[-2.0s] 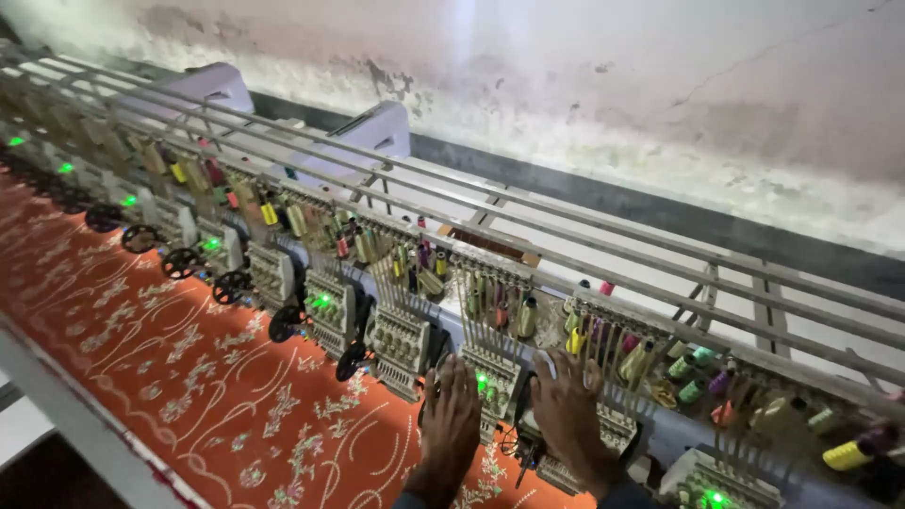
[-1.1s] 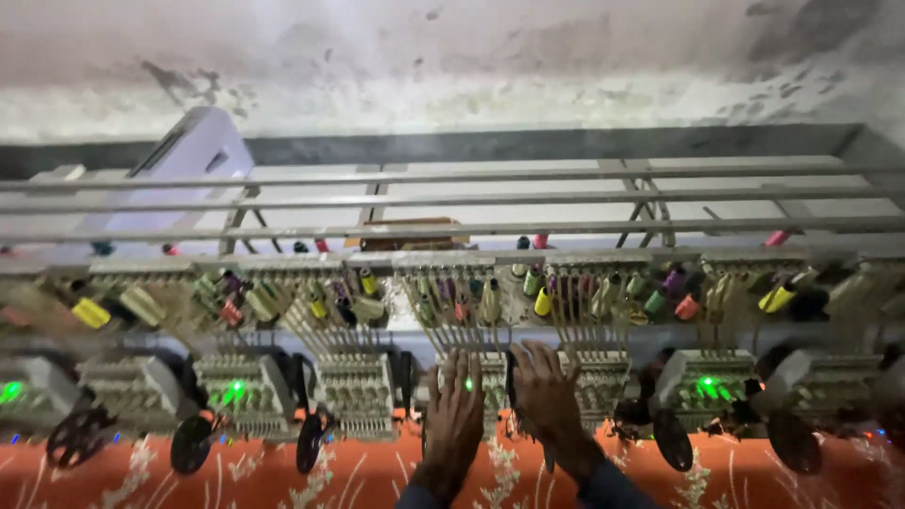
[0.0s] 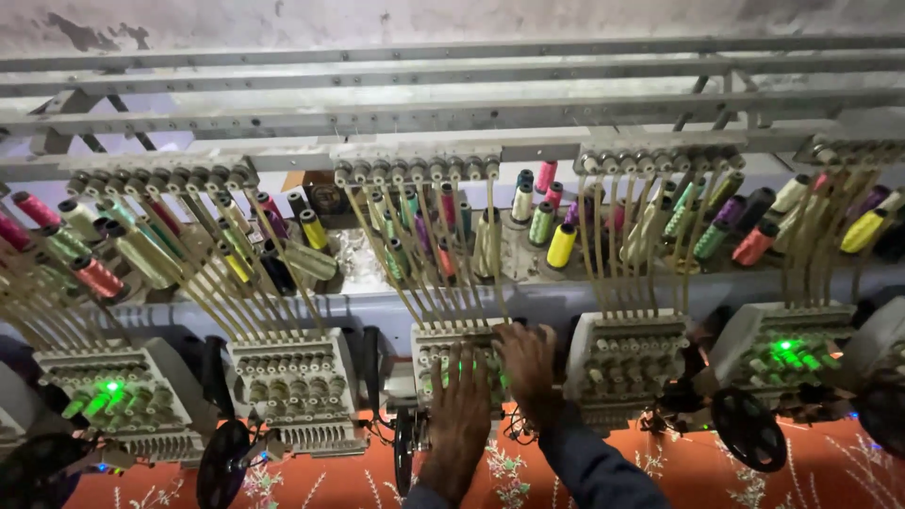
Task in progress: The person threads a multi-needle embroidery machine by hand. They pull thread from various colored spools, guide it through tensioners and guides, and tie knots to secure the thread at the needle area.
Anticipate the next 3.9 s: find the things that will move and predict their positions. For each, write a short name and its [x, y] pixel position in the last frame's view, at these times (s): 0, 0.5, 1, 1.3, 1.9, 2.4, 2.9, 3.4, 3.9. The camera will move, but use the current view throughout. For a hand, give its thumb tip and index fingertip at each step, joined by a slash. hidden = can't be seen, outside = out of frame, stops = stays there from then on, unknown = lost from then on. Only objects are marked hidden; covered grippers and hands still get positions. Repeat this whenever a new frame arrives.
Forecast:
left hand: [474, 400]/[482, 354] [468, 401]/[468, 356] [510, 379]/[520, 311] [645, 333]/[657, 249] unknown
right hand: [496, 342]/[495, 326] [489, 334]/[493, 333] [542, 303]/[549, 304] [713, 243]/[724, 247] unknown

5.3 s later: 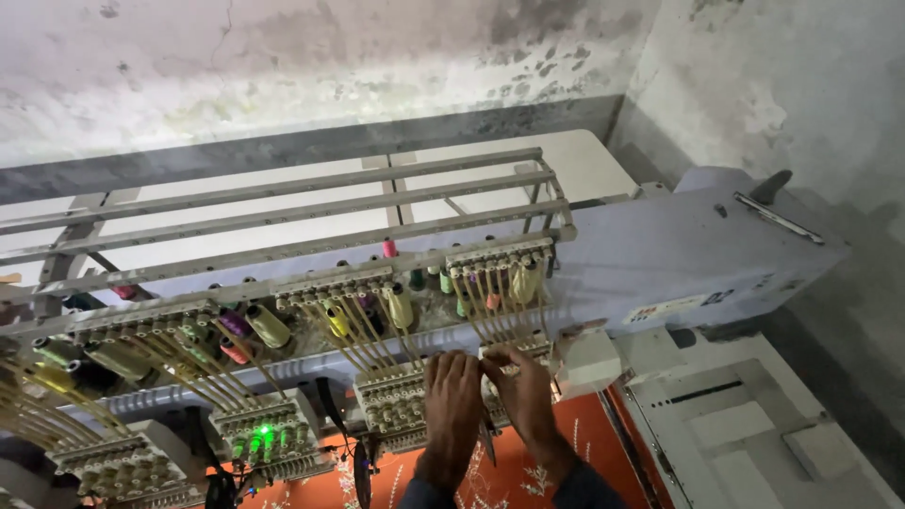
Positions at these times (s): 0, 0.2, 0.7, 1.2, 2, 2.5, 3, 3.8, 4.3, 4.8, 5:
left hand: [480, 380]/[476, 364] [480, 363]/[477, 354] [465, 306]/[465, 311] [461, 279]/[459, 286] [483, 325]/[485, 328] [471, 320]/[474, 319] [457, 319]/[464, 320] [469, 316]/[478, 314] [460, 320]/[469, 321] [469, 319]/[479, 319] [461, 317]/[466, 317]
right hand: [480, 362]/[482, 355] [479, 345]/[481, 344] [501, 309]/[500, 308] [511, 302]/[505, 298] [484, 287]/[476, 290] [479, 304]/[466, 296] [477, 312]/[472, 304] [476, 311]/[469, 313] stops

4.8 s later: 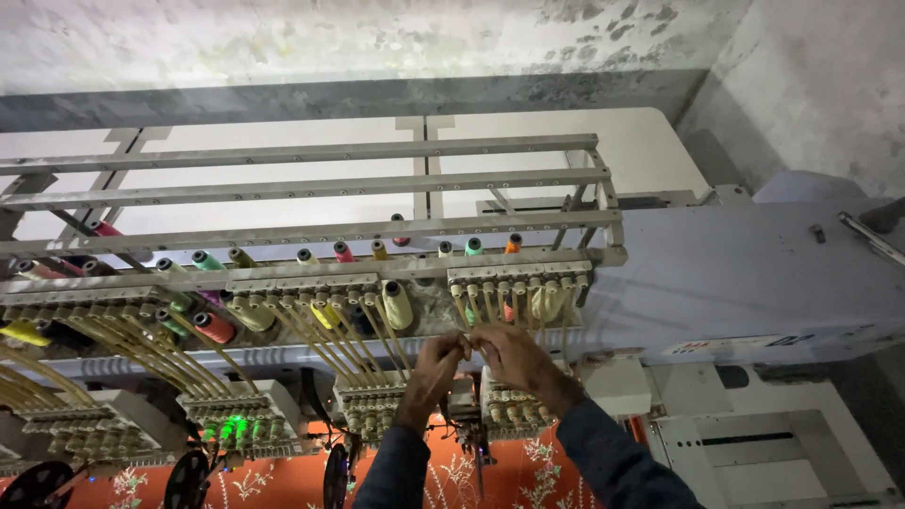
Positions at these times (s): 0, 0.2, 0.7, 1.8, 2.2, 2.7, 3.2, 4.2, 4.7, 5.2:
thin pale embroidery thread: [467, 339] [464, 335] [463, 334] [465, 334] [470, 335] [463, 333] [451, 340] [489, 338] [501, 333] [514, 334]
left hand: [465, 351]/[478, 354] [455, 347]/[463, 348] [451, 336]/[448, 338] [468, 350]/[472, 351] [466, 346]/[473, 343] [460, 348]/[466, 354] [434, 354]/[436, 348] [486, 340]/[480, 340] [482, 346]/[480, 347] [475, 350]/[472, 350]
right hand: [484, 342]/[470, 346] [478, 345]/[468, 340] [478, 346]/[468, 338] [476, 349]/[473, 354] [485, 349]/[475, 352] [480, 339]/[471, 347] [474, 345]/[470, 353] [513, 340]/[500, 331] [535, 332]/[530, 323] [566, 328]/[567, 319]

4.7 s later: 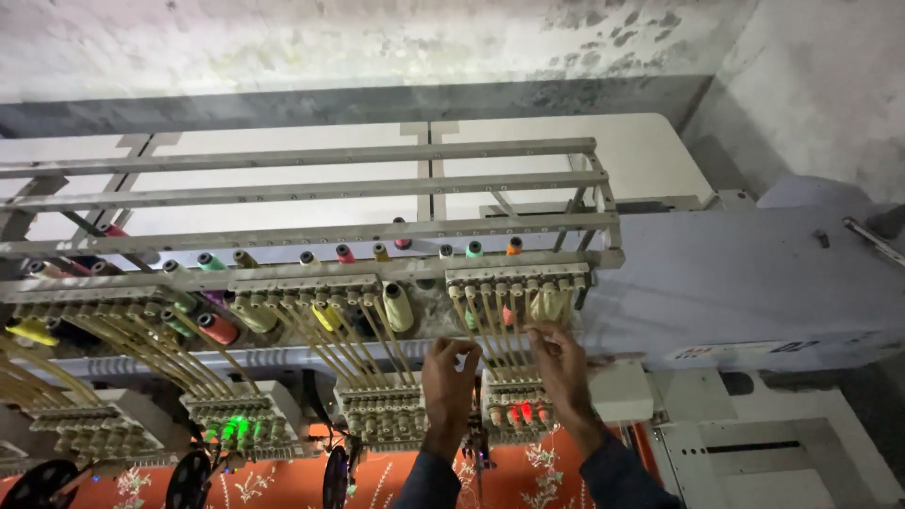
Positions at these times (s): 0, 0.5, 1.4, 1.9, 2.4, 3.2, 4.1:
thin pale embroidery thread: [498, 336] [511, 337] [461, 332] [460, 332] [461, 330] [457, 328] [450, 329]
left hand: [479, 349]/[477, 350] [472, 353]/[469, 353] [468, 345]/[462, 338] [470, 331]/[466, 333] [461, 332]/[470, 338] [463, 326]/[463, 331] [433, 331]/[435, 336]
right hand: [532, 335]/[527, 327] [563, 331]/[565, 323] [460, 332]/[461, 333] [463, 330]/[464, 323] [467, 332]/[463, 324] [458, 332]/[455, 325] [461, 323]/[464, 316]

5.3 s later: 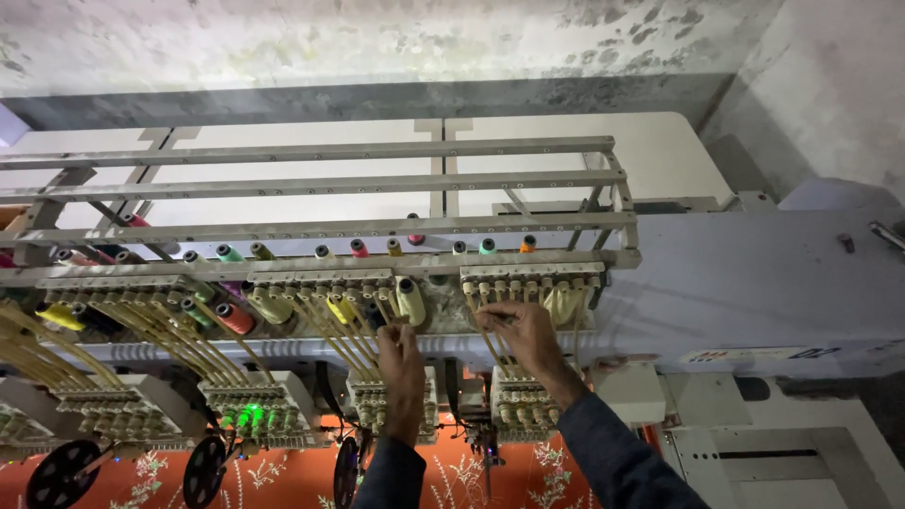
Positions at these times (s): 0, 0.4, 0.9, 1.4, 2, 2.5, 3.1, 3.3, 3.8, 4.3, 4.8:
thin pale embroidery thread: [444, 321] [443, 318] [465, 320] [463, 323] [463, 325] [464, 324] [463, 324] [464, 322] [460, 327] [462, 327] [468, 326]
left hand: [409, 328]/[412, 330] [393, 320]/[404, 325] [461, 325]/[458, 317] [466, 324]/[467, 323] [462, 318]/[465, 341] [463, 321]/[463, 320] [465, 324]/[464, 334] [462, 320]/[463, 335] [443, 322]/[457, 327] [446, 326]/[452, 323] [454, 331]/[458, 317]
right hand: [480, 313]/[479, 310] [480, 312]/[480, 307] [474, 320]/[473, 311] [463, 331]/[462, 321] [463, 329]/[464, 323] [472, 325]/[469, 320] [465, 331]/[467, 327] [466, 331]/[469, 326] [472, 328]/[471, 326] [469, 324]/[468, 321] [472, 325]/[472, 318]

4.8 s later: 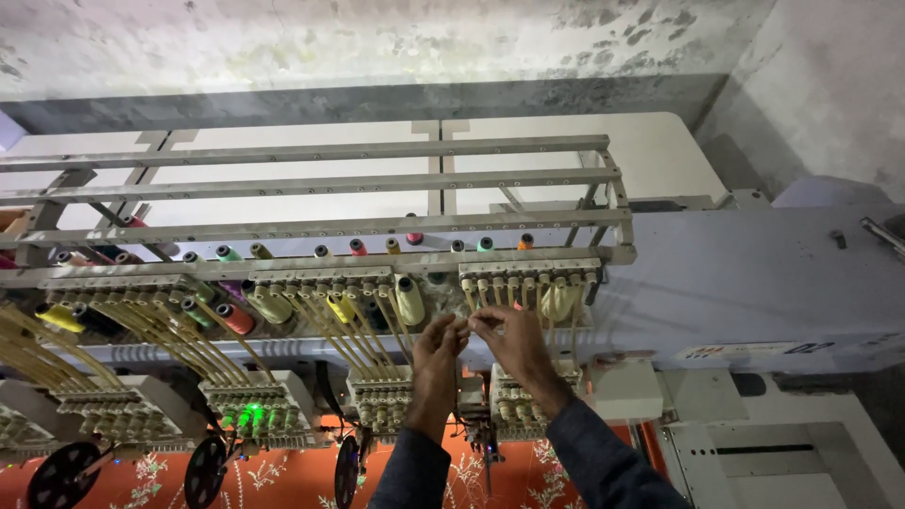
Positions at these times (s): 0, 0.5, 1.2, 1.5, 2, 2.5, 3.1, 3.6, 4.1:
thin pale embroidery thread: [465, 322] [460, 325] [484, 328] [481, 332] [506, 333] [480, 326] [485, 326] [477, 325] [475, 327]
left hand: [452, 327]/[456, 313] [438, 327]/[455, 327] [466, 342]/[476, 326] [467, 341]/[480, 328] [508, 329]/[506, 330] [502, 336]/[501, 335] [491, 329]/[489, 329] [475, 326]/[479, 341] [456, 352]/[463, 330]
right hand: [470, 321]/[469, 314] [471, 322]/[469, 320] [495, 330]/[492, 326] [489, 342]/[485, 338] [502, 347]/[497, 349] [513, 365]/[471, 320] [487, 336]/[485, 326] [486, 327]/[479, 322] [483, 326]/[482, 324]

